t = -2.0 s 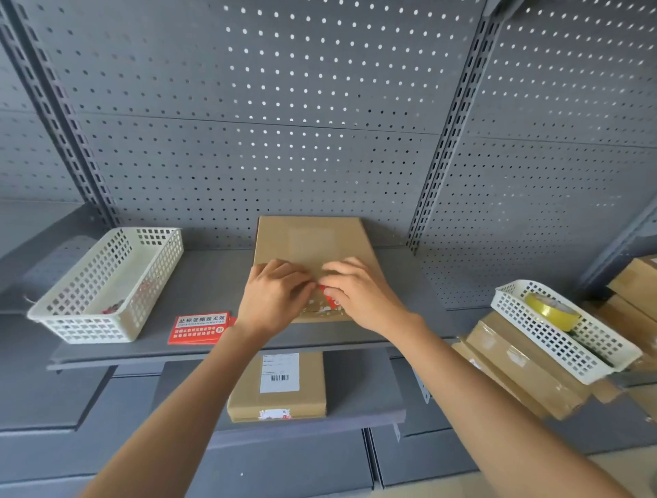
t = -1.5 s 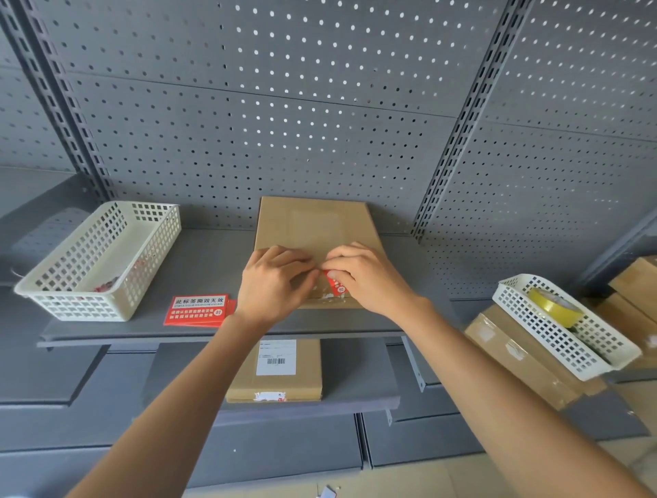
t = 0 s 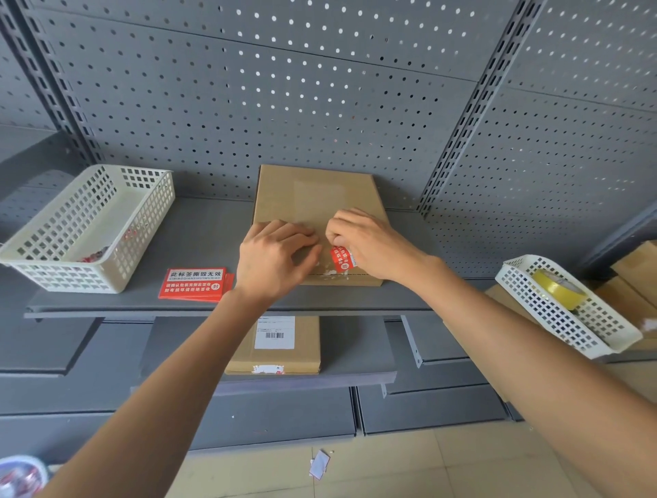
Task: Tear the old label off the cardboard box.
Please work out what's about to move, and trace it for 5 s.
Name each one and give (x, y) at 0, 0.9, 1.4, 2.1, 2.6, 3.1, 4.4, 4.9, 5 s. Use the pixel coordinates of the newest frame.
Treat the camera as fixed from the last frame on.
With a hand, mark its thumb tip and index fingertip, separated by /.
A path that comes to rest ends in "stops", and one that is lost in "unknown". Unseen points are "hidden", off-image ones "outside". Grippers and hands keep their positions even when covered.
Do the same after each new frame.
left hand: (316, 242)/(312, 242) (330, 240)/(331, 242) (332, 239)/(332, 242) (331, 239)/(330, 239) (332, 236)/(329, 238) (330, 238)/(327, 239) (326, 250)/(328, 250) (325, 252)/(324, 254) (324, 254)/(324, 255)
right hand: (340, 238)/(342, 245) (342, 238)/(345, 241) (358, 234)/(362, 240) (354, 247)/(357, 247) (361, 238)/(363, 249) (357, 253)/(362, 256) (354, 269)/(362, 270) (352, 277)/(361, 279) (352, 278)/(361, 280)

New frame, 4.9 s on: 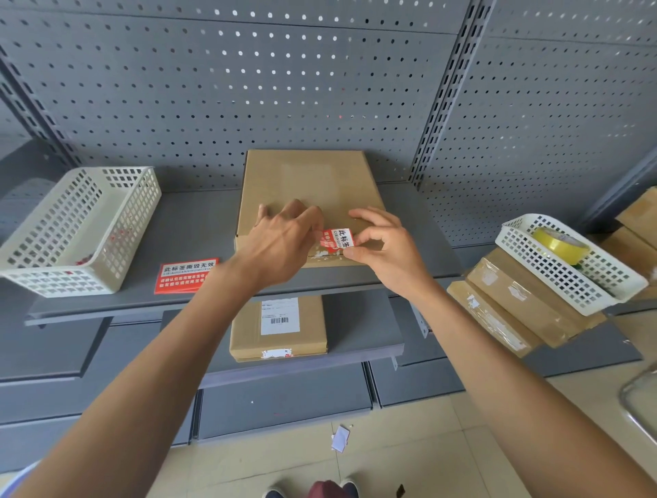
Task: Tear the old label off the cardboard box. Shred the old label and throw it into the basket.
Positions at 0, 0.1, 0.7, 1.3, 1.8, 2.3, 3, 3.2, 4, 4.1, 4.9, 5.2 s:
worn red and white label: (336, 239) (336, 241) (334, 247) (334, 226) (317, 195) (268, 145) (258, 128) (260, 123) (260, 109) (261, 107) (132, 112) (26, 152)
left hand: (312, 230)/(313, 233) (312, 232)/(313, 234) (309, 240)/(313, 242) (307, 226)/(312, 232) (291, 198)/(296, 206) (262, 149)/(258, 146) (244, 126)/(251, 122) (247, 119)/(233, 113) (258, 124)/(252, 98) (257, 121)/(249, 99) (124, 118)/(105, 114) (19, 153)/(4, 160)
right hand: (343, 253)/(352, 253) (344, 254)/(352, 255) (343, 263)/(348, 259) (347, 231)/(349, 230) (332, 192)/(329, 182) (281, 143)/(279, 141) (265, 122)/(267, 108) (274, 119)/(269, 124) (277, 117)/(271, 103) (276, 119)/(270, 95) (145, 104)/(157, 101) (39, 144)/(49, 141)

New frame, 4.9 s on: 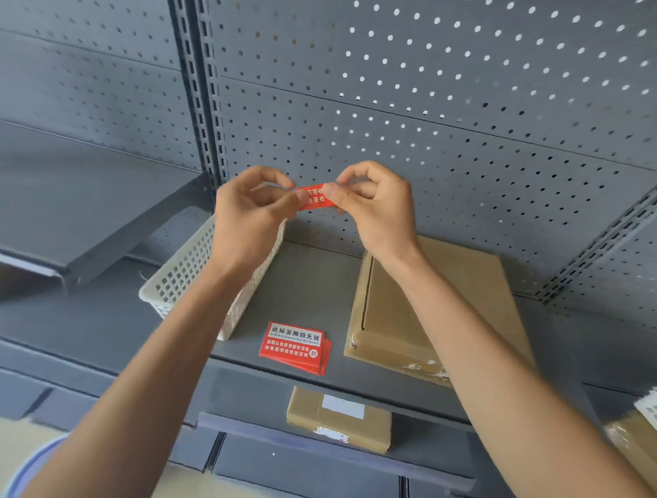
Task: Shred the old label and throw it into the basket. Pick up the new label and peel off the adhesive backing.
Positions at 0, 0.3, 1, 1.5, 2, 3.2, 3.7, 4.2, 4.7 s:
worn red and white label: (316, 196) (217, 207) (221, 280) (215, 281) (210, 283) stops
crisp red and white label: (293, 343) (293, 343) (293, 343) (293, 343) (293, 343) (295, 342) (316, 288) (420, 259) (456, 259)
left hand: (304, 197)/(292, 193) (208, 207)/(193, 210) (207, 266)/(203, 269) (238, 262)/(233, 254) (288, 301)/(288, 297) (285, 350)/(280, 307) (288, 282)/(283, 261) (394, 254)/(397, 260) (431, 252)/(433, 256)
right hand: (327, 189)/(339, 189) (223, 200)/(233, 200) (213, 266)/(216, 264) (255, 264)/(249, 255) (279, 360)/(289, 328) (297, 352)/(300, 331) (336, 315)/(335, 284) (454, 292)/(442, 296) (504, 300)/(492, 300)

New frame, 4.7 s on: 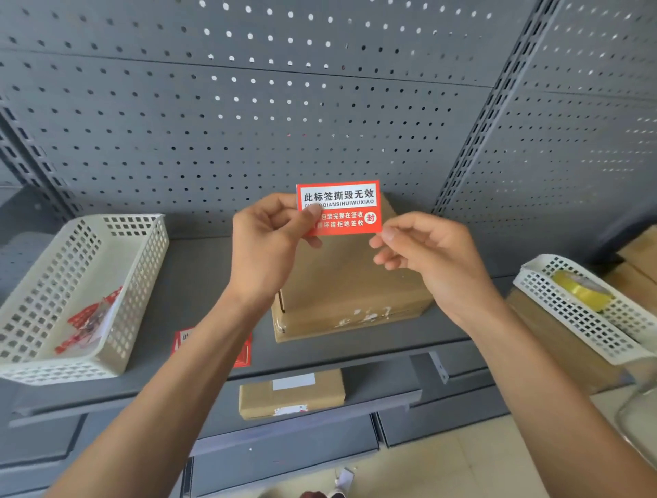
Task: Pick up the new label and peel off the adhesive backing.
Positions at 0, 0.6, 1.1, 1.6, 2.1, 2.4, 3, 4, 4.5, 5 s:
crisp red and white label: (339, 208) (343, 188) (364, 186) (372, 185) (372, 176) (374, 172) (365, 152) (310, 140) (282, 155) (245, 168)
white red-edged backing paper: hidden hidden hidden hidden hidden hidden (381, 149) (380, 147) (393, 157) (397, 162)
left hand: (312, 208)/(315, 211) (337, 209)/(324, 188) (359, 192)/(367, 186) (366, 188)/(372, 183) (365, 176)/(374, 175) (364, 168)/(376, 172) (347, 157)/(357, 168) (262, 146)/(278, 157) (243, 163)/(258, 172) (218, 174)/(233, 181)
right hand: (386, 235)/(377, 238) (383, 200)/(376, 211) (373, 181)/(369, 191) (380, 179)/(379, 192) (379, 171)/(376, 180) (383, 164)/(384, 175) (393, 158)/(396, 166) (421, 157)/(415, 161) (434, 168)/(428, 163) (420, 169)/(413, 165)

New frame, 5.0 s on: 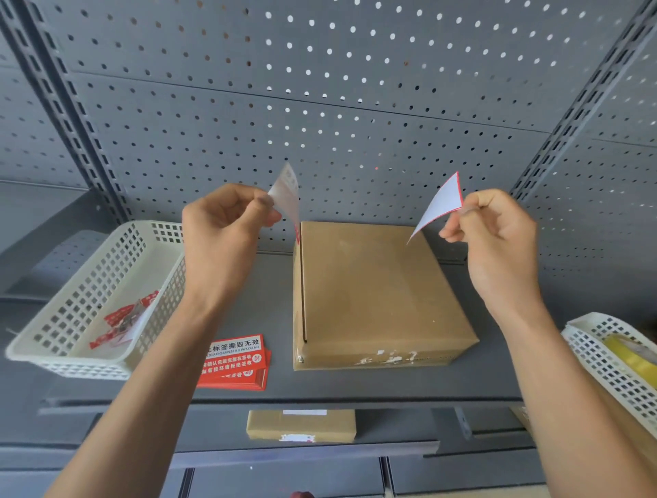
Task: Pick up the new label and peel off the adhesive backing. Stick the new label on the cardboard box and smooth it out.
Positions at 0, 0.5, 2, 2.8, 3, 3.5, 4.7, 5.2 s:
crisp red and white label: (287, 197) (195, 181) outside (95, 232) (154, 223) (253, 236) (415, 312) (406, 359)
white red-edged backing paper: (440, 204) (322, 186) (133, 314) stops
left hand: (261, 201)/(274, 209) (165, 194)/(180, 202) outside (120, 253)/(123, 244) (113, 233)/(106, 222) (211, 227)/(211, 227) (373, 307)/(376, 313) (374, 358)/(374, 359)
right hand: (465, 215)/(458, 211) (342, 194)/(334, 199) (137, 279)/(138, 289) (138, 224)/(138, 240) (193, 218)/(188, 233) (285, 237)/(278, 247) (444, 313)/(448, 312) (429, 360)/(433, 365)

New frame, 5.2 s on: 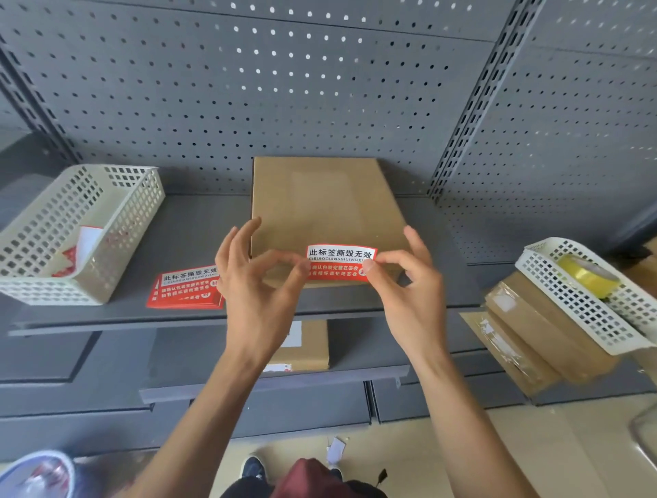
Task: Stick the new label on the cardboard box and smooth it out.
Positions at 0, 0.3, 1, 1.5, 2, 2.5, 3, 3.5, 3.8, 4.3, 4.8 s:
crisp red and white label: (341, 263) (338, 273) (330, 283) (337, 246) (330, 228) (328, 219) (329, 218) (329, 218) (329, 221) (333, 213) (329, 210)
large flat cardboard box: (326, 218) (326, 218) (326, 218) (326, 218) (326, 218) (326, 218) (326, 218) (326, 218) (326, 218) (326, 218) (314, 196)
left hand: (308, 262)/(310, 264) (309, 274)/(309, 275) (298, 283)/(300, 285) (301, 247)/(302, 251) (294, 226)/(298, 237) (293, 214)/(294, 225) (298, 216)/(297, 226) (298, 213)/(299, 224) (296, 215)/(294, 226) (312, 185)/(255, 194) (303, 180)/(252, 184)
right hand: (365, 265)/(367, 267) (363, 271)/(365, 274) (354, 282)/(355, 284) (368, 242)/(369, 250) (357, 222)/(361, 233) (352, 211)/(360, 227) (353, 211)/(361, 224) (353, 211)/(363, 225) (354, 212)/(369, 226) (354, 188)/(383, 165) (341, 177)/(369, 167)

